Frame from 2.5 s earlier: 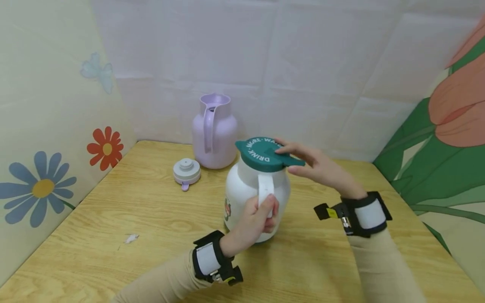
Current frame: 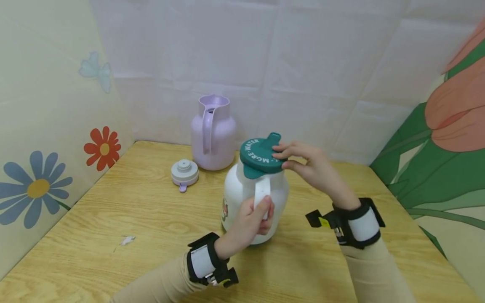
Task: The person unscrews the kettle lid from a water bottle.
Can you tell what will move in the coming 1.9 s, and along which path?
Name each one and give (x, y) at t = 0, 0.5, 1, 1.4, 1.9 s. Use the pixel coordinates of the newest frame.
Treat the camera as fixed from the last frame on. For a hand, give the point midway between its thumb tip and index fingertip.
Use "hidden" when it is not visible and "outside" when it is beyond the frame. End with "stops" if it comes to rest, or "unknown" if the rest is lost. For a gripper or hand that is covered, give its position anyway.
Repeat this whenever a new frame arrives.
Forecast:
left hand: (281, 208) (280, 208) (274, 208) (235, 148) (274, 132)
right hand: (286, 163) (291, 157) (295, 152) (281, 201) (257, 219)

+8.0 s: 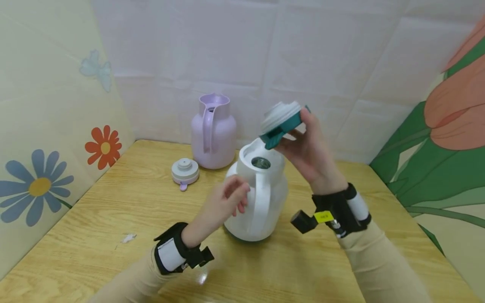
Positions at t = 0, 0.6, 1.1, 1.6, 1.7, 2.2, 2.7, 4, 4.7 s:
green kettle lid with white underside: hidden (265, 141) (253, 141) (254, 145) (254, 146) (251, 143) (305, 128) (309, 180) (309, 184)

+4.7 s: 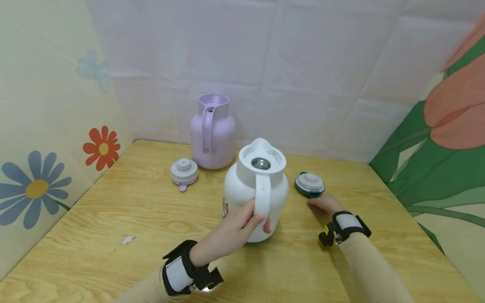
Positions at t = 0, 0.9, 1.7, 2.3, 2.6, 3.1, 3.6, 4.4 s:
white kettle with green base: (256, 194) (256, 195) (255, 195) (259, 173) (282, 141) (292, 139) (288, 143) (286, 142)
left hand: (277, 218) (274, 222) (265, 245) (276, 237) (257, 242) (230, 251) (225, 255) (228, 263)
right hand: (320, 204) (327, 183) (267, 203) (294, 191) (316, 152) (316, 135) (310, 135) (306, 131)

